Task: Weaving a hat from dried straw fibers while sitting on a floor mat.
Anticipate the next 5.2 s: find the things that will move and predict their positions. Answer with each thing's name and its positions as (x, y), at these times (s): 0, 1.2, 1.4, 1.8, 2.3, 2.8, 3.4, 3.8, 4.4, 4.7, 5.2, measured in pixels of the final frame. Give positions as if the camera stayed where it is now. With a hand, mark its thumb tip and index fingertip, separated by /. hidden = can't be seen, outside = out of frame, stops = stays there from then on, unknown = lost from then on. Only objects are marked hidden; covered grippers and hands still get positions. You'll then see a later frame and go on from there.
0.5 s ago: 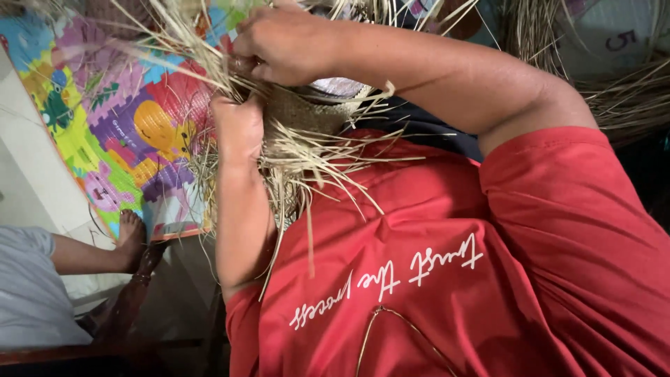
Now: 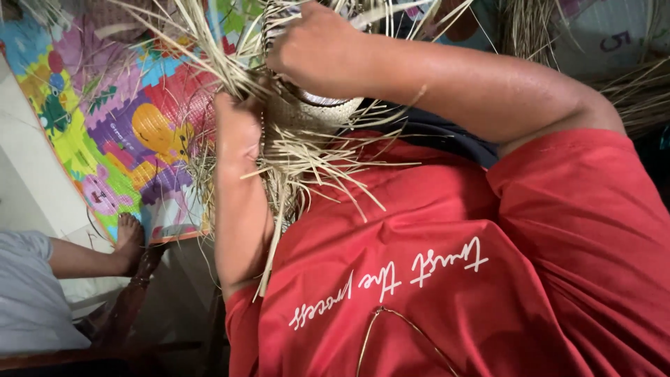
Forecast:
partly woven straw hat: (309, 92) (313, 89) (313, 88) (311, 87) (312, 90) (314, 86) (311, 86) (310, 89) (310, 95) (306, 87) (303, 76)
left hand: (265, 83)/(270, 83) (265, 77)/(265, 71) (264, 78)/(267, 74) (262, 75)/(272, 74) (256, 90)/(264, 76) (268, 77)/(270, 68) (266, 77)/(273, 72) (268, 74)/(276, 70) (271, 83)/(278, 78) (230, 75)/(259, 74) (261, 74)/(194, 60)
right hand: (292, 66)/(292, 68) (268, 67)/(264, 65) (272, 65)/(266, 68) (270, 66)/(267, 72) (293, 84)/(308, 80) (291, 75)/(293, 77) (308, 76)/(316, 73) (267, 70)/(264, 78) (272, 78)/(269, 79) (300, 112)/(293, 130) (349, 100)/(344, 97)

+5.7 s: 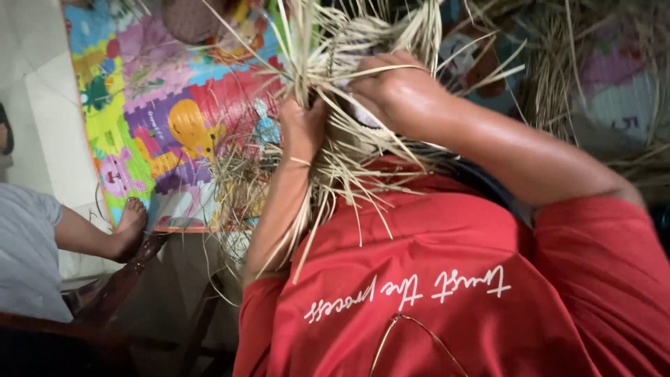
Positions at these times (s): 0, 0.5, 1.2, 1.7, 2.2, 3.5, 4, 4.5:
partly woven straw hat: (361, 96) (365, 96) (362, 31) (347, 40) (344, 36) (358, 17) (362, 9) (365, 40)
left hand: (324, 93)/(316, 79) (337, 95)/(334, 83) (332, 40)/(326, 24) (322, 49)/(315, 39) (325, 27)/(322, 23) outside (328, 5)/outside (331, 13)/(330, 27)
right hand: (363, 101)/(354, 87) (335, 88)/(329, 85) (330, 68)/(323, 60) (315, 108)/(303, 98) (312, 135)/(306, 130) (300, 114)/(267, 113) (332, 51)/(328, 58) (345, 124)/(340, 122)

